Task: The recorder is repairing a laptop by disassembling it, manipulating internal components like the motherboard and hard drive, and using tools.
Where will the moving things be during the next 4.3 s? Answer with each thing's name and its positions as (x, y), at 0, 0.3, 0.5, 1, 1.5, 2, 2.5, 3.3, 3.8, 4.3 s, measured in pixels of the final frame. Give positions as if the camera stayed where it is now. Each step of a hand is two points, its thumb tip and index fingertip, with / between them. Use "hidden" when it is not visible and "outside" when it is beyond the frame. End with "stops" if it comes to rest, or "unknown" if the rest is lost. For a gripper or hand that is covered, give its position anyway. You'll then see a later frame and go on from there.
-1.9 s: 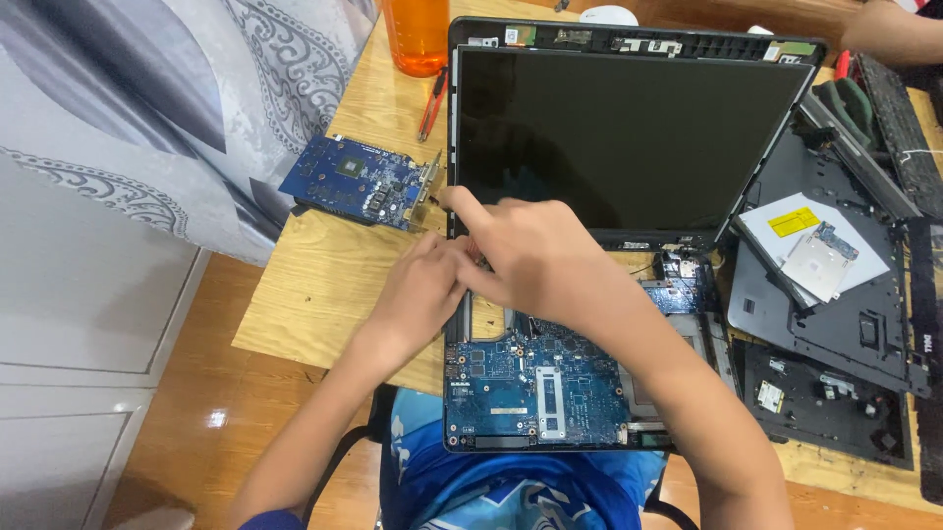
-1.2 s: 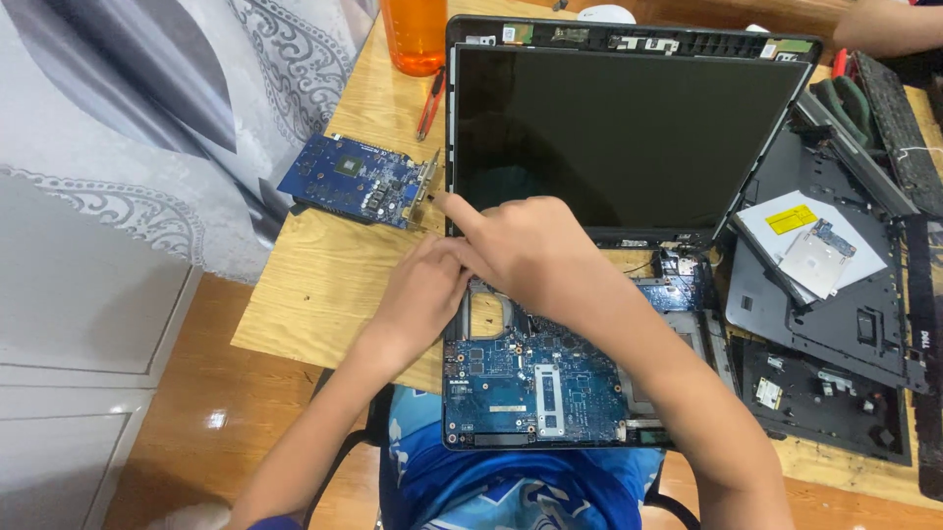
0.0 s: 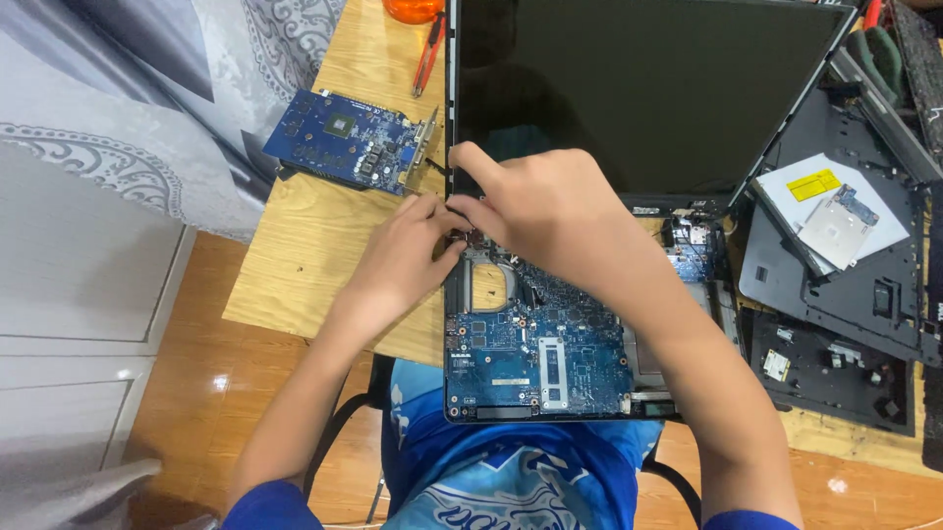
red-handled screwdriver: (485, 203) (498, 203) (501, 198) (504, 200) (597, 282) (633, 335) (616, 315) (635, 320) (754, 355) (893, 400)
left hand: (461, 247)/(462, 229) (462, 249)/(464, 231) (462, 248)/(465, 234) (478, 247)/(469, 240) (491, 315)/(491, 306) (488, 328)/(492, 319) (484, 313)/(481, 307) (513, 314)/(508, 307) (687, 382)/(689, 370) (821, 362)/(848, 342)
right hand: (457, 206)/(471, 170) (469, 193)/(475, 168) (470, 189)/(471, 160) (473, 188)/(473, 159) (616, 253)/(609, 248) (668, 321)/(658, 321) (635, 331)/(635, 309) (656, 334)/(655, 315) (766, 385)/(780, 368) (914, 434)/(913, 416)

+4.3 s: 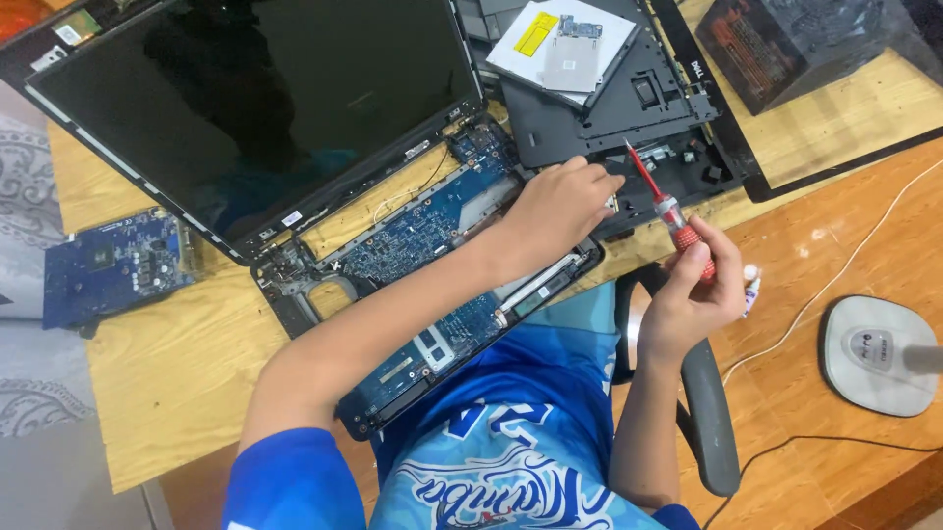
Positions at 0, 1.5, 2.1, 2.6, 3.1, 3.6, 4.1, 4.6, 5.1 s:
red-handled screwdriver: (673, 216) (554, 221) (565, 148) (503, 114) (492, 112) (483, 109) (477, 127) (473, 127) (465, 135)
open laptop with exposed motherboard: (368, 188) (351, 206) (356, 200) stops
left hand: (609, 215)/(620, 184) (396, 414)/(440, 361) (467, 260)/(464, 203) (470, 259)/(465, 200) (475, 235)/(466, 182) (484, 171)/(494, 147) (485, 169)/(485, 154) (485, 170)/(480, 159) (477, 176)/(475, 162)
right hand: (698, 239)/(696, 221) (587, 222)/(585, 211) (562, 136)/(567, 138) (491, 113)/(501, 94) (480, 122)/(496, 108) (460, 125)/(472, 71) (459, 91)/(483, 96) (468, 102)/(480, 93) (442, 125)/(451, 114)

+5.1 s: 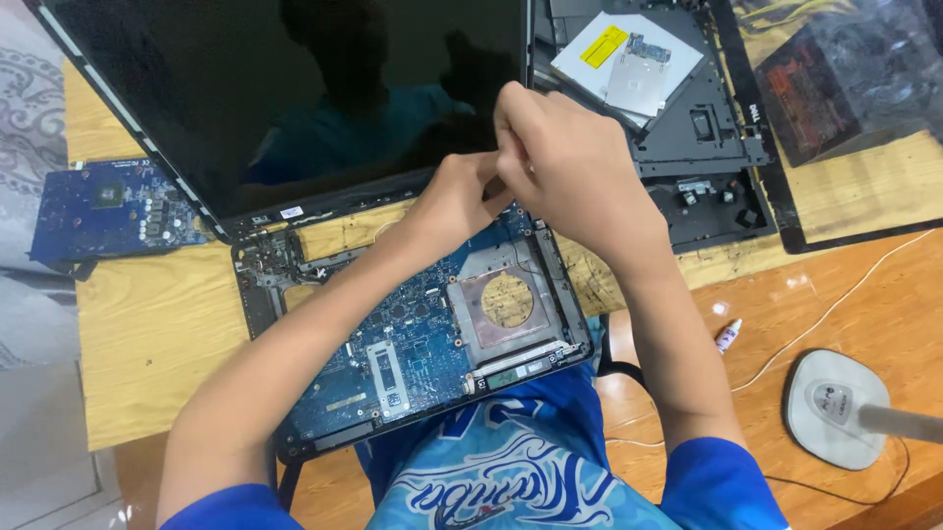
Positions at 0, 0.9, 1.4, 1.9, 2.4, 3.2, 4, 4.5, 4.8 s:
red-handled screwdriver: (525, 159) hidden hidden hidden hidden (550, 121) (532, 128) (534, 136) (536, 141)
left hand: (515, 194)/(513, 179) (524, 194)/(533, 179) (531, 184)/(521, 169) (511, 194)/(517, 179) (530, 179)/(536, 162) (519, 185)/(533, 170) (514, 190)/(528, 174) (517, 192)/(525, 177) (520, 190)/(520, 176)
right hand: (501, 145)/(515, 136) (515, 129)/(536, 139) (502, 131)/(541, 130) (527, 143)/(531, 134) (537, 114)/(551, 115) (520, 108)/(539, 102) (511, 110)/(541, 118) (506, 125)/(535, 127) (509, 145)/(519, 113)

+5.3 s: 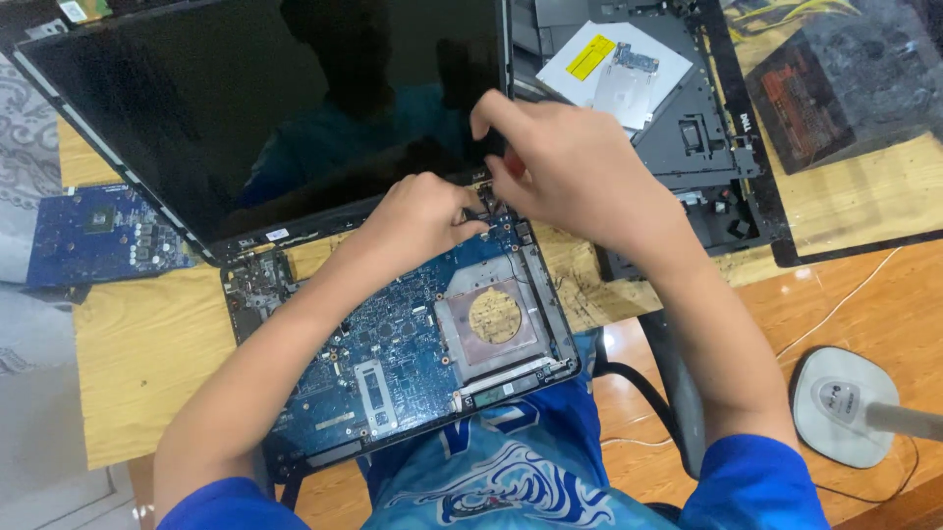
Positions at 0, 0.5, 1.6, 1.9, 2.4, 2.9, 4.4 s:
red-handled screwdriver: (514, 169) (514, 157) (512, 191) (504, 183) (494, 188) (500, 186) (555, 143)
left hand: (479, 232)/(476, 212) (479, 233)/(475, 229) (483, 223)/(485, 210) (485, 224)/(482, 209) (488, 221)/(481, 210) (483, 226)/(483, 215) (491, 251)/(488, 232)
right hand: (493, 164)/(491, 132) (485, 156)/(521, 136) (489, 182)/(490, 148) (484, 189)/(481, 150) (481, 186)/(485, 159) (471, 198)/(496, 165) (548, 127)/(564, 130)

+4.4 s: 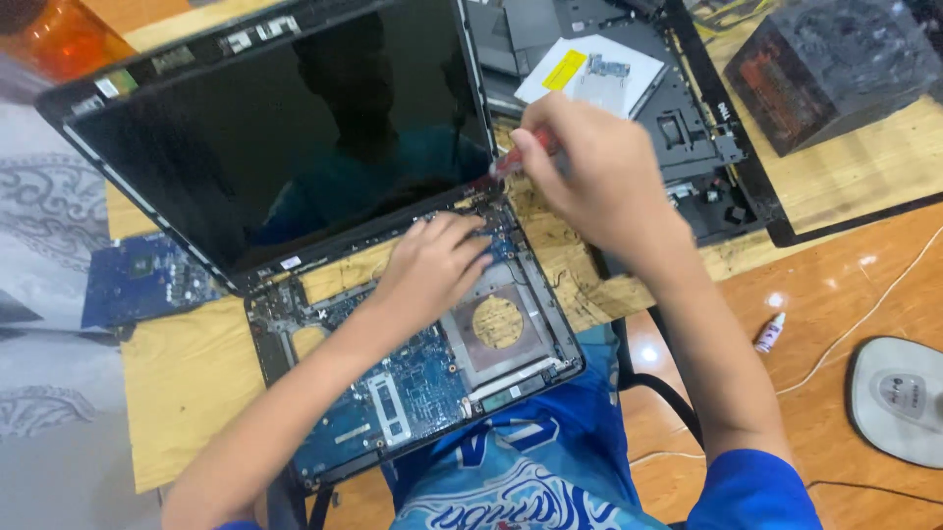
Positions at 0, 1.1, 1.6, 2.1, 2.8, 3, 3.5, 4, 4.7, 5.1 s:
red-handled screwdriver: (528, 150) (488, 187) (485, 190) (484, 185) hidden hidden hidden hidden hidden (486, 167)
left hand: (487, 259)/(484, 242) (480, 279)/(480, 239) (478, 279)/(477, 241) (479, 276)/(476, 239) (478, 223)/(483, 202) (481, 216)/(489, 196) (486, 199)/(495, 180) (488, 201)/(481, 178) (486, 212)/(495, 191) (494, 216)/(498, 185)
right hand: (519, 136)/(534, 138) (487, 155)/(500, 152) (488, 155)/(504, 153) (489, 154)/(503, 149) (485, 201)/(498, 195) (472, 183)/(495, 175) (485, 174)/(492, 155) (464, 168)/(476, 147) (459, 177)/(468, 157) (469, 175)/(478, 145)

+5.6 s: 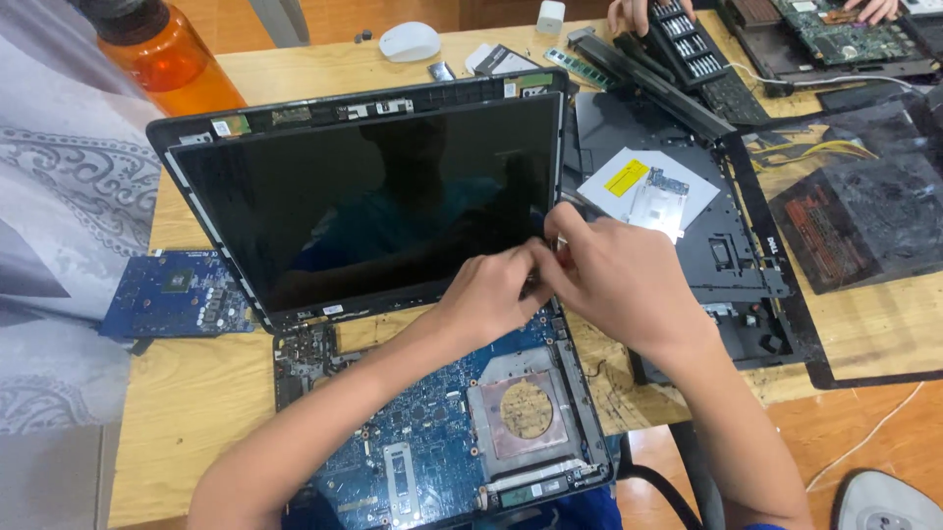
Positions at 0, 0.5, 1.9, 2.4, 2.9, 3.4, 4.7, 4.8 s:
red-handled screwdriver: (563, 255) (553, 265) (559, 251) (556, 266) (553, 257) (556, 265) (547, 275) (541, 274)
left hand: (548, 289)/(548, 262) (552, 294)/(549, 259) (517, 343)/(526, 307) (520, 328)/(521, 306) (521, 317)/(520, 305) (519, 319)/(519, 307) (517, 304)/(519, 288) (517, 302)/(519, 287)
right hand: (537, 252)/(560, 236) (529, 264)/(553, 257) (536, 256)/(563, 241) (546, 274)/(534, 241) (549, 260)/(563, 239) (549, 268)/(548, 233) (529, 272)/(546, 254) (530, 266)/(552, 257)

